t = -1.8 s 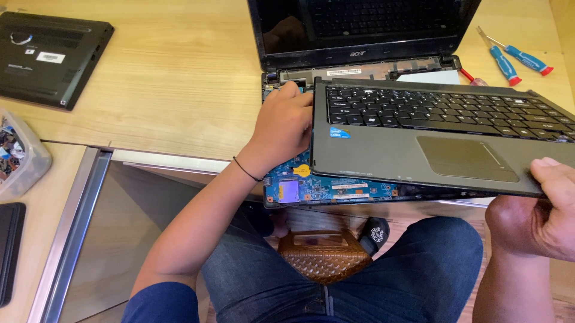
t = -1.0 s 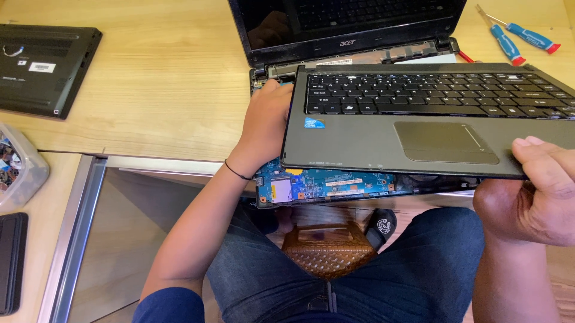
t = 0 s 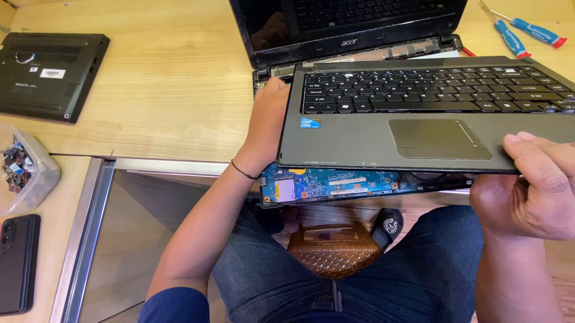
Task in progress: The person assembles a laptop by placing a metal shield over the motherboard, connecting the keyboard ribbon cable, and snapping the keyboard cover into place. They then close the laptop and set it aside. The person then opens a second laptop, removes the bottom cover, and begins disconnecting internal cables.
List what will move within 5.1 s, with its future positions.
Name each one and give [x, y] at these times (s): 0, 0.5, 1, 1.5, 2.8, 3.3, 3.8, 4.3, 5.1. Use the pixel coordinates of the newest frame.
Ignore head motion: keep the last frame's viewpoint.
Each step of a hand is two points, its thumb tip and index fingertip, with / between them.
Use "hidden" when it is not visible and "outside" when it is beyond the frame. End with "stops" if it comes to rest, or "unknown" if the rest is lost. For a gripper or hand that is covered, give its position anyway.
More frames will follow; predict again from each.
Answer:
black Acer laptop: [355, 61] [356, 62] [362, 96] [360, 72] [326, 75] [332, 72] [339, 63] [342, 61] [343, 58]
grey keyboard cover with touchpad: [427, 112] [434, 115] [433, 89] [436, 103] [342, 149] [344, 145] [353, 142] [357, 140] [355, 128]
left hand: [296, 105]/[295, 116] [302, 108]/[297, 119] [286, 131]/[298, 125] [289, 138]/[299, 126] [250, 207]/[261, 191] [248, 194]/[254, 173] [255, 198]/[266, 187] [261, 197]/[265, 183] [259, 184]/[267, 174]
right hand: [510, 147]/[512, 142] [525, 151]/[528, 146] [552, 111]/[531, 94] [548, 135]/[519, 126] [396, 207]/[383, 209] [395, 209]/[386, 206] [403, 207]/[397, 209] [405, 207]/[399, 208] [403, 191]/[395, 193]

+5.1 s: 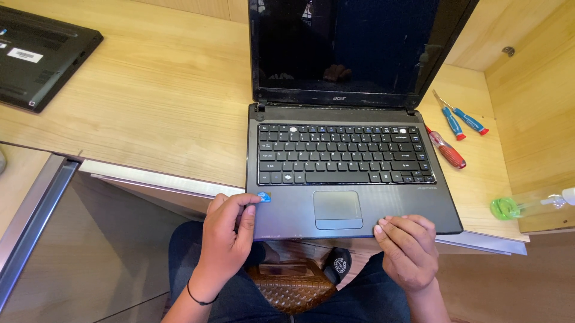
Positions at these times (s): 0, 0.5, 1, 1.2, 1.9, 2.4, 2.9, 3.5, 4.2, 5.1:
black Acer laptop: [346, 112] [344, 110] [340, 114] [339, 114] [336, 112] [345, 109] [350, 109] [353, 116] [362, 86] [356, 82]
grey keyboard cover with touchpad: [347, 170] [344, 165] [341, 167] [343, 166] [348, 142] [354, 133] [358, 133] hidden hidden hidden
left hand: [251, 208]/[259, 200] [254, 203]/[252, 175] [260, 211]/[255, 172] [258, 205]/[262, 179] [226, 163]/[231, 133] [225, 147]/[236, 119] [232, 140]/[229, 120] [220, 114]/[211, 78] [233, 13]/[216, 30] [242, 124]/[238, 116]
right hand: [381, 230]/[374, 231] [381, 231]/[372, 225] [408, 229]/[415, 211] [422, 223]/[428, 205] [469, 176]/[472, 165] [520, 188]/[507, 162] [517, 187]/[518, 161] [544, 166]/[558, 136] [447, 131]/[445, 111] [421, 156]/[425, 141]

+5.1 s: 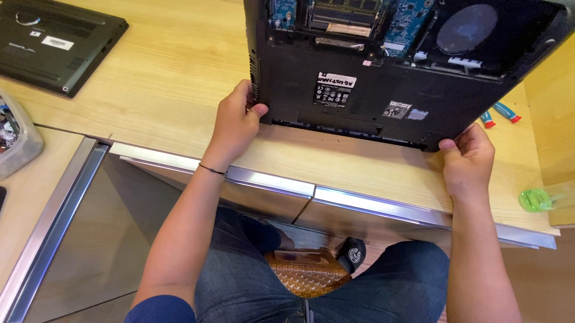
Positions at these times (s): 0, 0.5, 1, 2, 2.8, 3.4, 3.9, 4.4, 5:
black Acer laptop: [377, 67] [375, 66] [374, 71] [378, 71] [385, 76] [382, 118] [353, 142] [346, 145] [336, 140]
grey keyboard cover with touchpad: hidden hidden hidden hidden hidden hidden [363, 179] [360, 185] [349, 184]
left hand: [261, 110]/[257, 102] [264, 105]/[256, 106] [269, 110]/[267, 91] [273, 111]/[268, 84] [263, 4]/[263, 25] [230, 110]/[235, 107] [207, 214]/[218, 191] [207, 210]/[220, 192] [227, 216]/[250, 195]
right hand: [443, 145]/[448, 129] [444, 140]/[446, 133] [445, 131]/[450, 109] [504, 79]/[494, 103] [521, 93]/[499, 104] outside [565, 249]/[540, 215] [511, 236]/[526, 214] [389, 204]/[379, 196]

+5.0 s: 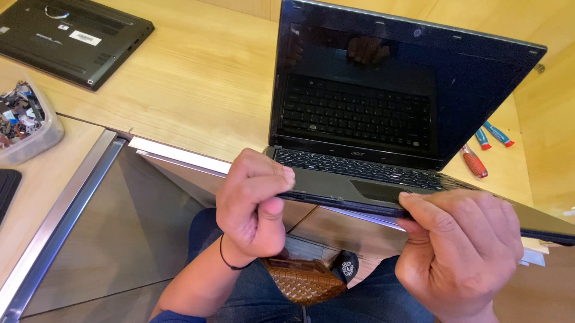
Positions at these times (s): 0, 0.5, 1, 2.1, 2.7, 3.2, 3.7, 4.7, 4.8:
black Acer laptop: [373, 144] [372, 141] [388, 142] [397, 135] [386, 104] [377, 101] [371, 104] [370, 113] [370, 110]
grey keyboard cover with touchpad: [382, 182] [381, 176] [398, 174] hidden hidden hidden hidden hidden hidden
left hand: [277, 203]/[292, 187] [320, 181]/[335, 193] [338, 158]/[328, 187] [278, 149]/[277, 120] [283, 134]/[277, 101] [284, 134]/[274, 108] [291, 140]/[281, 107] [282, 137]/[276, 121] [282, 138]/[276, 118]
right hand: [414, 203]/[403, 197] [426, 190]/[407, 189] [489, 187]/[477, 193] unknown

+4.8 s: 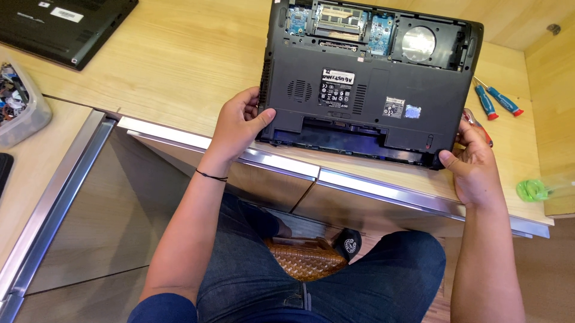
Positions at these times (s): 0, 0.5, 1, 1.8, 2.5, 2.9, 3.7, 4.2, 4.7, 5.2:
black Acer laptop: [367, 79] [362, 88] [361, 92] [354, 105] [354, 102] [353, 102] [355, 106] [356, 111] [346, 146] [392, 85]
left hand: [274, 112]/[268, 91] [282, 63]/[276, 70] [279, 69]/[276, 71] [291, 89]/[278, 57] [313, 133]/[329, 116] [302, 136]/[337, 122] [306, 138]/[336, 123] [278, 160]/[273, 117] [241, 184]/[261, 161] [256, 81]/[247, 34]
right hand: [439, 155]/[450, 115] [453, 102]/[451, 110] [452, 107]/[448, 113] [438, 114]/[433, 113] [432, 146]/[425, 138] [427, 152]/[421, 146] [431, 160]/[423, 147] [408, 181]/[435, 150] [422, 206]/[436, 186] [522, 95]/[549, 71]

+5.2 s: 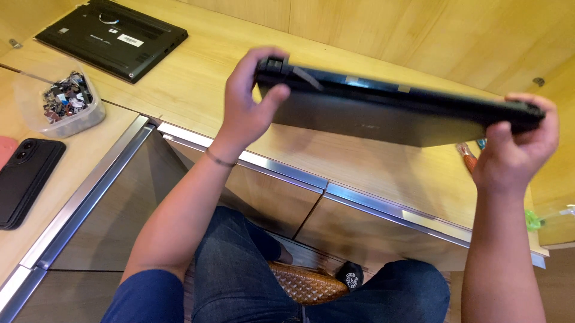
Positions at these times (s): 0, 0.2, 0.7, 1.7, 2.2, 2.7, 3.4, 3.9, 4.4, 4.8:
black Acer laptop: [391, 103] [388, 84] [384, 73] [354, 97] [339, 84] [316, 78] [155, 47] [105, 19] [82, 14] [90, 18]
left hand: [288, 87]/[284, 56] [292, 39]/[288, 23] [287, 57]/[289, 54] [274, 91]/[272, 95] [298, 104]/[296, 103] [290, 103]/[280, 106] [133, 74]/[141, 68] [131, 67]/[137, 60] [151, 87]/[132, 68] [138, 83]/[112, 72]
right hand: [499, 121]/[520, 103] [505, 86]/[502, 75] [453, 110]/[447, 110] [418, 120]/[411, 116] [396, 129]/[394, 109] [371, 134]/[366, 111] [204, 76]/[201, 59] [154, 46]/[155, 35] [117, 47]/[127, 60] [139, 48]/[151, 52]

